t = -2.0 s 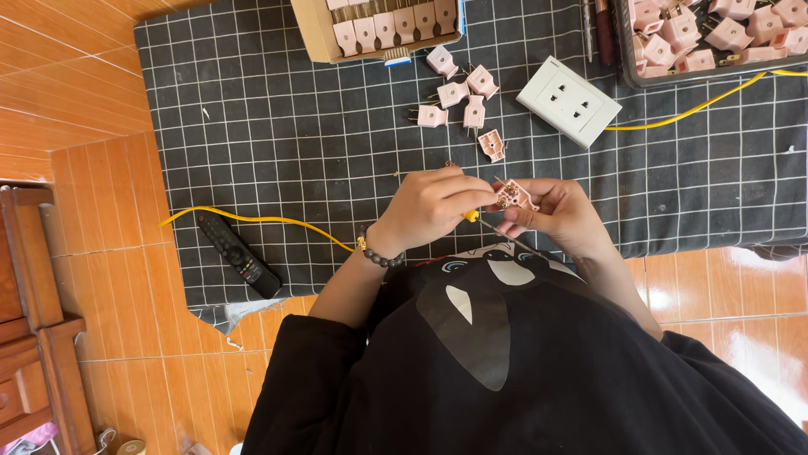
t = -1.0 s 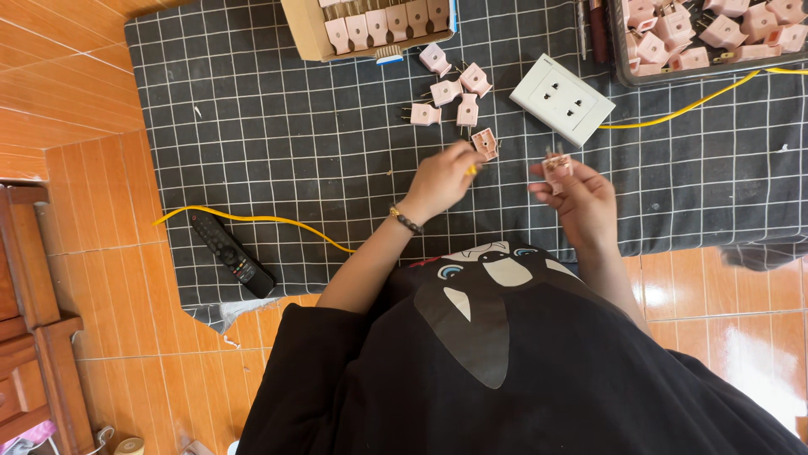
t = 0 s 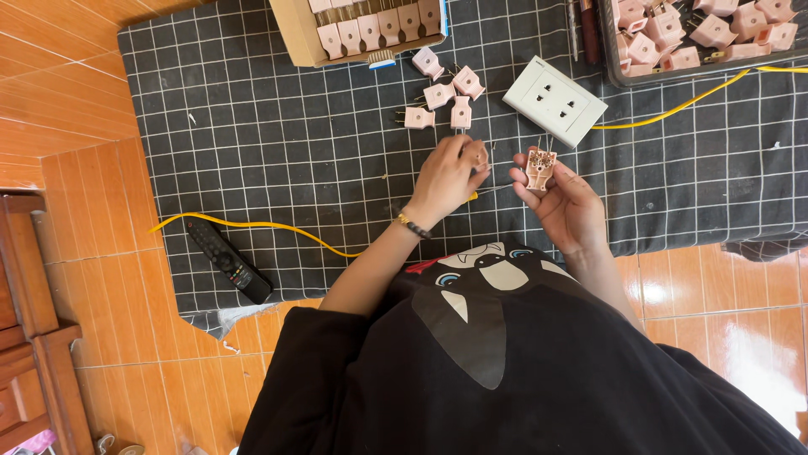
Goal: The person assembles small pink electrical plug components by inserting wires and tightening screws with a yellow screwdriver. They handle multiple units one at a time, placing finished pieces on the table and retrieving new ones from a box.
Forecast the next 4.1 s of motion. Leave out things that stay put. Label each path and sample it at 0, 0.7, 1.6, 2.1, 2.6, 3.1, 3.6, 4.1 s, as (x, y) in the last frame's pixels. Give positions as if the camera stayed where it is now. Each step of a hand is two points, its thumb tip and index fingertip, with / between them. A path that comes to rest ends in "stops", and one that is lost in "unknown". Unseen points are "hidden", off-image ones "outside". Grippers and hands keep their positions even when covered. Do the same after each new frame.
yellow screwdriver: (475, 196) (451, 180) (441, 208) (452, 211) (458, 207) (442, 210) (453, 206) (465, 202)
pink plug body with prongs: (539, 168) (527, 181) (505, 173) (498, 180) stops
left hand: (487, 171)/(479, 150) (443, 188)/(452, 178) (443, 218)/(441, 205) (468, 214)/(475, 200) (453, 213)/(443, 214) (449, 213)/(446, 217) (468, 208)/(478, 217) (470, 201)/(479, 191)
right hand: (558, 168)/(531, 151) (531, 182)/(514, 167) (495, 180)/(493, 158) (491, 188)/(490, 166) (487, 190)/(484, 170) stops

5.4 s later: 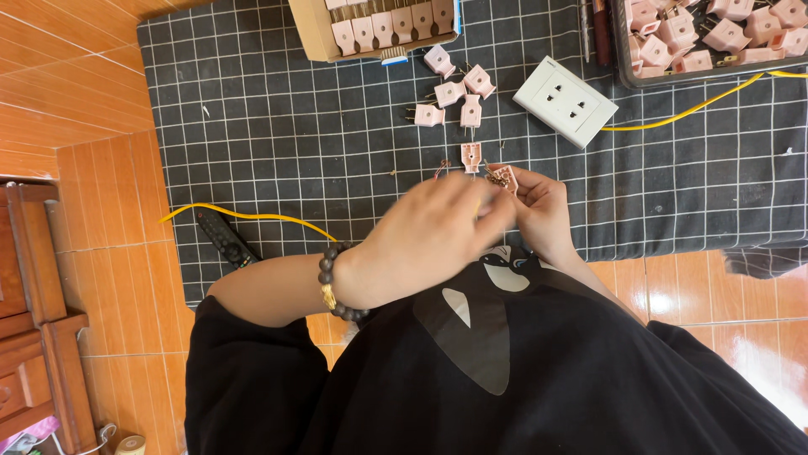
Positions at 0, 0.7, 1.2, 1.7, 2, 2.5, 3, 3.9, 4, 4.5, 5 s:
yellow screwdriver: hidden (431, 154) (469, 201) (466, 207) (467, 213) (464, 220) (464, 216) (427, 198) (429, 207) (445, 201) (473, 201)
pink plug body with prongs: (502, 179) (508, 181) (494, 196) (486, 201) (483, 203) (482, 204) (485, 202) (490, 192) (488, 192) (490, 189) (494, 184)
left hand: (490, 206)/(500, 201) (423, 164)/(425, 153) (475, 196)/(480, 191) (470, 195)/(473, 193) (468, 189)/(471, 189) (466, 196)/(468, 198) (467, 195)/(461, 199) (419, 213)/(430, 197) (424, 218)/(430, 207) (442, 209)/(433, 205) (475, 207)/(483, 200)
right hand: (499, 186)/(494, 166) (497, 187)/(492, 169) (483, 208)/(472, 188) (477, 215)/(465, 198) (476, 216)/(464, 199) (477, 218)/(464, 200) (475, 211)/(461, 200) (487, 193)/(473, 185) (488, 193)/(473, 183) (488, 194)/(476, 180) (496, 187)/(487, 172)

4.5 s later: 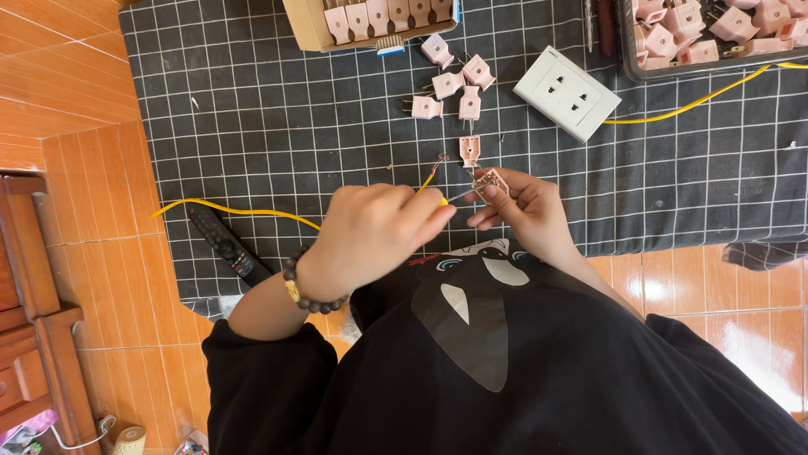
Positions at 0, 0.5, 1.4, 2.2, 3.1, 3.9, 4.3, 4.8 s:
yellow screwdriver: (444, 202) (473, 203) hidden (462, 194) (387, 169) stops
pink plug body with prongs: (490, 185) (493, 179) (494, 176) (491, 174) (555, 158) (506, 153) (518, 146) (525, 148)
pink plug cover: (470, 150) (470, 150) (470, 150) (470, 150) (470, 150) (474, 162) (476, 167) (476, 157)
left hand: (441, 208)/(431, 205) (475, 207)/(483, 199) (479, 193)/(505, 197) (450, 185)/(508, 169) (387, 177)/(389, 155) (472, 168)/(486, 133) (458, 176)/(471, 152) (477, 168)/(478, 143)
right hand: (487, 190)/(475, 175) (496, 182)/(486, 166) (497, 201)/(494, 211) (490, 192)/(484, 181) (558, 154)/(545, 146) (512, 151)/(500, 136) (523, 145)/(512, 131) (545, 143)/(523, 126)

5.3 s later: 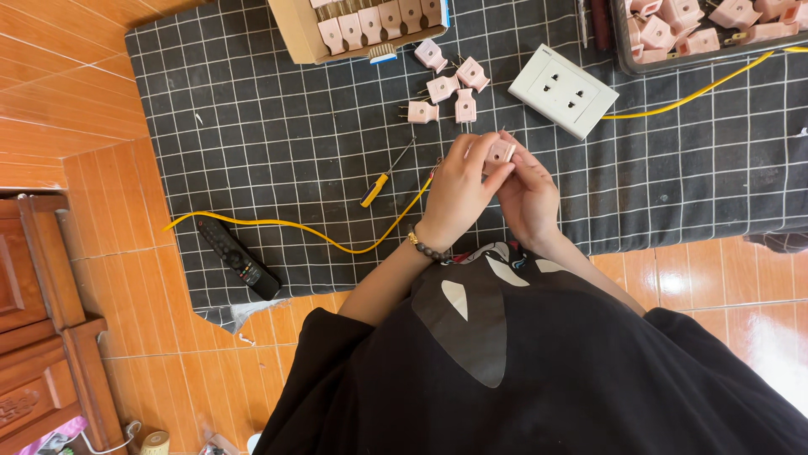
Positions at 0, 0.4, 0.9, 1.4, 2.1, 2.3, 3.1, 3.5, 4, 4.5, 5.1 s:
pink plug body with prongs: (505, 154) (509, 155) (498, 172) (497, 172) (523, 163) (506, 173) (498, 169) (511, 162) (536, 160) (525, 158) (494, 171)
pink plug cover: (499, 153) (507, 154) (495, 172) (491, 172) (518, 164) (502, 174) (492, 173) (508, 166) (535, 162) (522, 162) (490, 174)
left hand: (511, 165)/(497, 135) (502, 169)/(503, 141) (488, 190)/(497, 152) (490, 197)/(495, 163) (469, 187)/(472, 180) (481, 180)/(480, 173) (482, 177)/(472, 165) (493, 164)/(482, 158) (505, 143)/(500, 139) (515, 164)/(517, 161) (399, 183)/(393, 162)
right hand: (516, 160)/(505, 136) (503, 162)/(504, 136) (517, 163)/(493, 147) (487, 184)/(484, 157) (517, 168)/(514, 156) (500, 183)/(502, 165) (490, 180)/(491, 166) (504, 172)/(506, 162) (529, 168)/(530, 160) (510, 171)/(518, 159) (484, 185)/(487, 175)

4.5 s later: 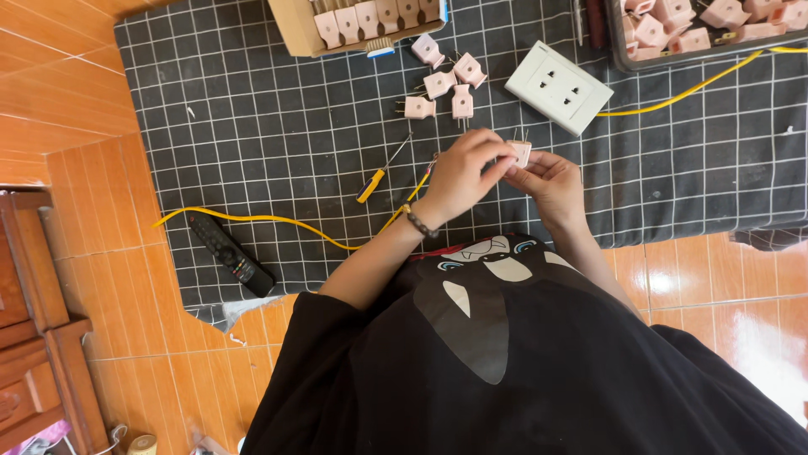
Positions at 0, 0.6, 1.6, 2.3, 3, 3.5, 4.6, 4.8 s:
yellow screwdriver: (380, 172) (384, 167) (428, 216) (447, 210) (444, 202) (444, 196) (436, 188) (434, 203)
pink plug body with prongs: (519, 154) (489, 167) (486, 168) (486, 167) (501, 158) (495, 163) (482, 165) (484, 164)
pink plug cover: (518, 155) (489, 167) (485, 169) (483, 170) (497, 160) (491, 165) (478, 167) (480, 166)
left hand: (510, 159)/(512, 156) (393, 180)/(388, 159) (427, 224)/(427, 213) (453, 223)/(444, 212) (451, 206)/(469, 183) (448, 204)/(474, 181) (438, 189)/(444, 151) (445, 207)/(478, 185)
right hand: (505, 168)/(512, 156) (479, 181)/(482, 171) (476, 185)/(483, 175) (479, 184)/(494, 171) (488, 174)/(505, 164) (483, 178)/(499, 167) (474, 180)/(485, 169) (477, 183)/(489, 170)

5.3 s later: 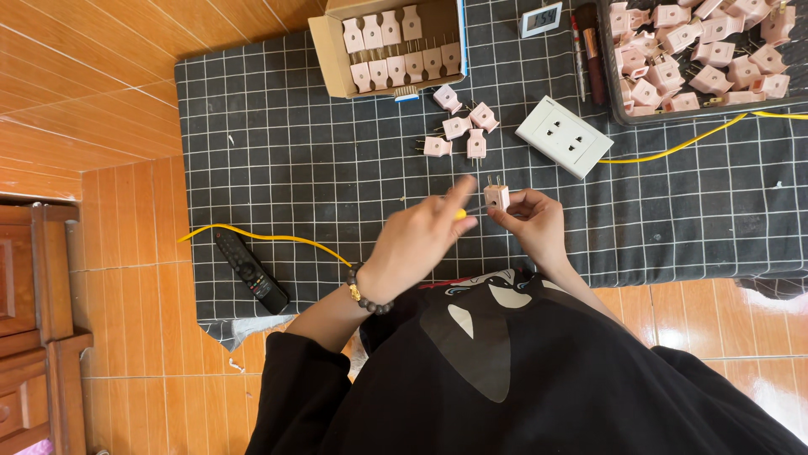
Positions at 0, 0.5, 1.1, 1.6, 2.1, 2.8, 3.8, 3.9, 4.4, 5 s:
yellow screwdriver: (461, 215) (469, 216) (472, 219) (465, 218) (450, 212) (353, 166) stops
pink plug body with prongs: (497, 197) (499, 197) (506, 194) (502, 199) (497, 198) (414, 38) hidden hidden (429, 23) (429, 23)
pink plug cover: (494, 198) (495, 199) (503, 195) (498, 200) (494, 200) (414, 38) hidden hidden (429, 23) (429, 23)
pink plug: (437, 147) (437, 147) (437, 147) (437, 147) (437, 147) (437, 147) (437, 147) (437, 147) (460, 158) (488, 172)
left hand: (471, 224)/(473, 181) (476, 222)/(493, 203) (473, 229)/(498, 214) (466, 224)/(489, 216) (457, 217)/(456, 210) (344, 159)/(350, 154) stops
right hand: (488, 210)/(498, 201) (488, 211)/(499, 203) (496, 206)/(506, 198) (490, 211)/(502, 203) (490, 214)/(501, 204) (408, 46)/(422, 51) (451, 34)/(445, 42) (454, 33)/(445, 42) (427, 150)/(429, 133) (498, 166)/(478, 166)

